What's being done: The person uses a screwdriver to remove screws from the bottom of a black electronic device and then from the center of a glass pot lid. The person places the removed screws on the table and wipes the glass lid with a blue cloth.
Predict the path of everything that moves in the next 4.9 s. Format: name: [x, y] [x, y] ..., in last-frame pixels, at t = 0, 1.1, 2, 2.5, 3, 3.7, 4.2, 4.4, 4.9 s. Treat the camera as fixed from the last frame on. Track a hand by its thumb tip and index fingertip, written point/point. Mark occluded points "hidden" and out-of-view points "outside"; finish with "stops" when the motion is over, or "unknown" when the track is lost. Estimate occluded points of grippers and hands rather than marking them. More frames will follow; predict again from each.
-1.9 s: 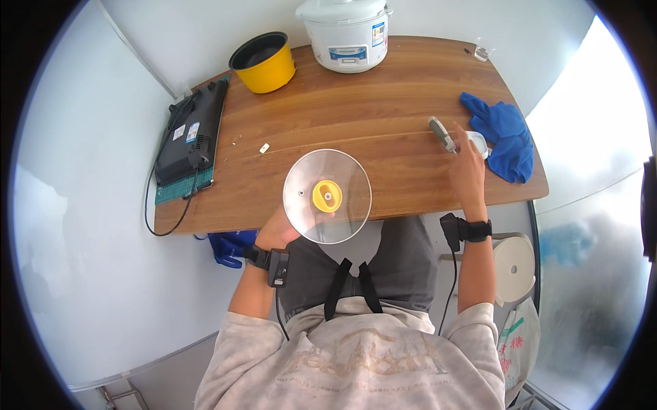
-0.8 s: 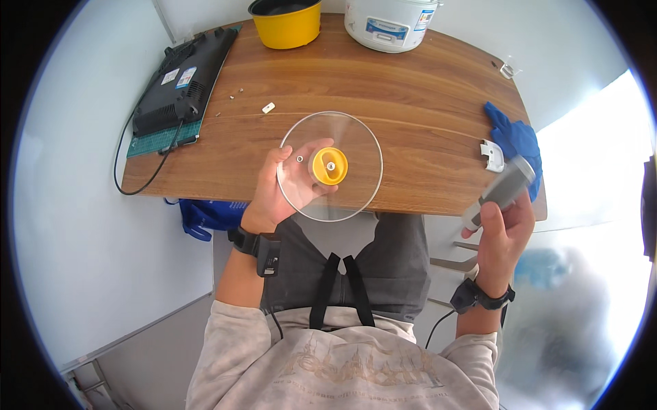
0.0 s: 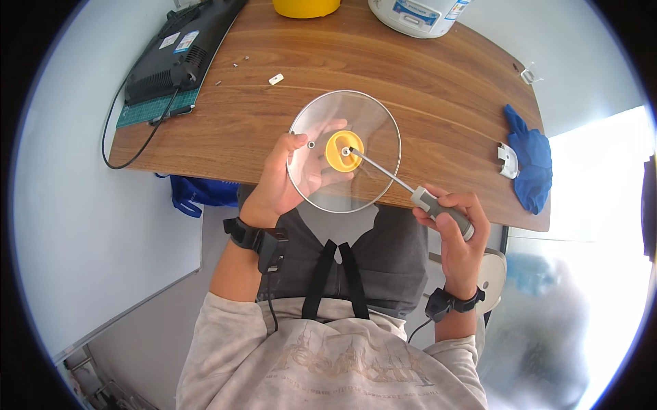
glass pot lid with yellow knob: [344, 152] [346, 151] [349, 161] [345, 161] [345, 164] stops
gray-handled screwdriver: [420, 196] [406, 204] [425, 193] [423, 189] [425, 187] [409, 191] [427, 173] [420, 173] [406, 178]
left hand: [301, 130]/[339, 122] [313, 144]/[338, 125] [311, 128]/[351, 137] [308, 128]/[346, 137] [309, 131]/[346, 140] [313, 130]/[352, 134] [310, 134]/[349, 138] [308, 136]/[345, 140] [314, 134]/[350, 139]
right hand: [438, 214]/[438, 201] [414, 229]/[424, 222] [439, 208]/[443, 196] [426, 192]/[441, 185] [433, 203]/[439, 180] [422, 199]/[448, 196] [442, 176]/[469, 174] [446, 182]/[466, 168] [420, 193]/[440, 179]

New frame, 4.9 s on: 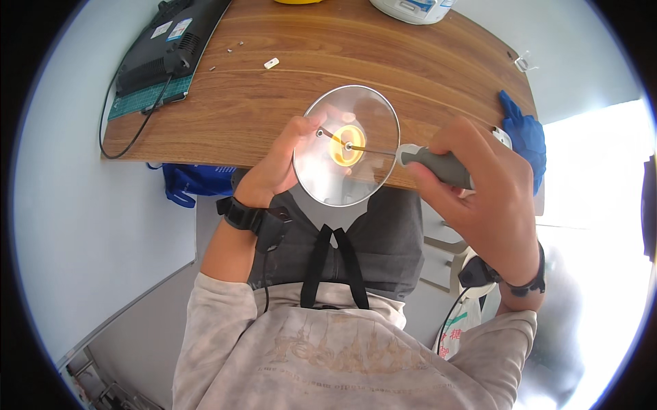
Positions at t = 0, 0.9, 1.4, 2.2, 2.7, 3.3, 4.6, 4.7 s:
gray-handled screwdriver: [407, 155] [397, 165] [389, 173] [401, 174] [407, 168] [432, 164] [423, 183] [423, 183]
right hand: [421, 169]/[441, 155] [412, 196]/[419, 188] [395, 204]/[393, 181] [410, 189]/[427, 182] [423, 186]/[439, 169] [449, 179]/[449, 165] [444, 188]/[436, 186] [445, 187]/[437, 185]

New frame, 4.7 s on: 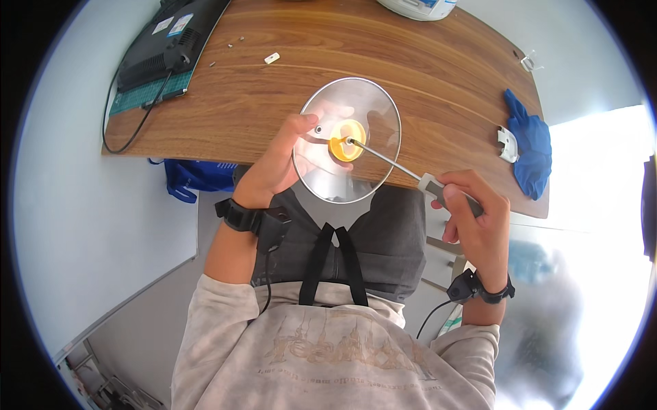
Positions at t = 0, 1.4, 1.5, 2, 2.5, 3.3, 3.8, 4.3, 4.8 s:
gray-handled screwdriver: [425, 182] [424, 161] [419, 158] [408, 158] [439, 171] [431, 172] [420, 182] [427, 174] [425, 168]
left hand: [309, 109]/[350, 113] [313, 113]/[345, 108] [314, 113]/[347, 109] [317, 115]/[352, 113] [310, 106]/[352, 115] [310, 107]/[350, 114] [311, 111]/[344, 107] [314, 120]/[343, 107] [316, 122]/[341, 111]
right hand: [448, 188]/[440, 186] [446, 183]/[440, 172] [441, 186]/[434, 170] [434, 159]/[442, 149] [459, 169]/[469, 168] [449, 174]/[458, 175] [441, 193]/[441, 182] [440, 177]/[440, 175] [436, 188]/[435, 163]

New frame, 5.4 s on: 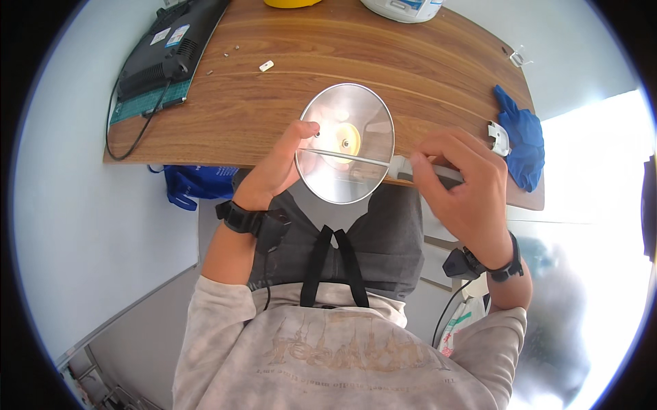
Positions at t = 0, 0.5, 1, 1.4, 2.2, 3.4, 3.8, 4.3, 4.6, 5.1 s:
gray-handled screwdriver: [398, 167] [435, 169] [420, 183] [417, 186] [410, 186] [424, 150] [415, 145] [401, 162] [434, 162] [420, 182]
right hand: [414, 165]/[419, 149] [450, 179]/[438, 165] [437, 191]/[430, 180] [436, 189]/[424, 184] [426, 193]/[426, 198] [446, 162]/[435, 145] [449, 169]/[422, 141] [423, 183]/[409, 175] [447, 180]/[454, 155] [429, 201]/[433, 178]

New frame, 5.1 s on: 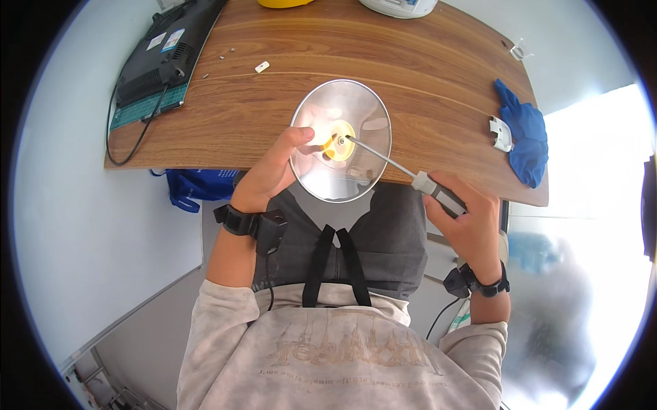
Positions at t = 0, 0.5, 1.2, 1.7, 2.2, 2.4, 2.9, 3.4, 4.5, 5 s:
gray-handled screwdriver: [420, 180] [416, 180] [416, 182] [412, 179] [413, 168] [414, 174] [411, 167] [406, 162] [418, 167] [422, 166]
right hand: [429, 200]/[433, 176] [429, 200]/[429, 172] [429, 202]/[429, 174] [427, 200]/[430, 172] [434, 178]/[444, 170] [432, 179]/[443, 181] [427, 181]/[442, 170] [426, 169]/[441, 157] [440, 184]/[459, 182] [445, 182]/[462, 179]

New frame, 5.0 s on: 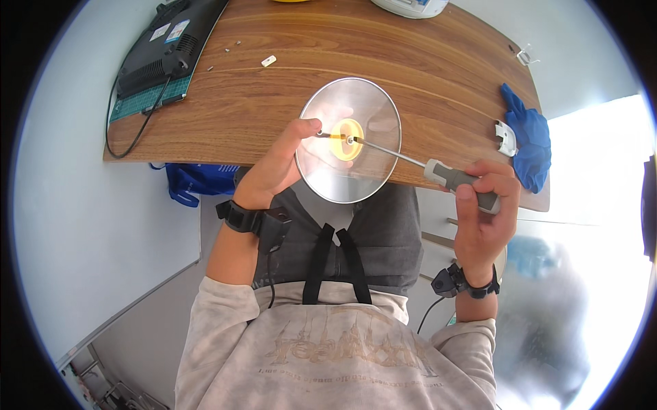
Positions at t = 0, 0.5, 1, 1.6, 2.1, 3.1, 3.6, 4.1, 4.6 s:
right hand: [454, 186]/[471, 184] [458, 184]/[474, 185] [455, 184]/[469, 185] [445, 182]/[466, 178] [442, 178]/[463, 170] [456, 163]/[466, 169] [471, 169]/[467, 181] [470, 167]/[465, 182] [462, 166]/[462, 182]

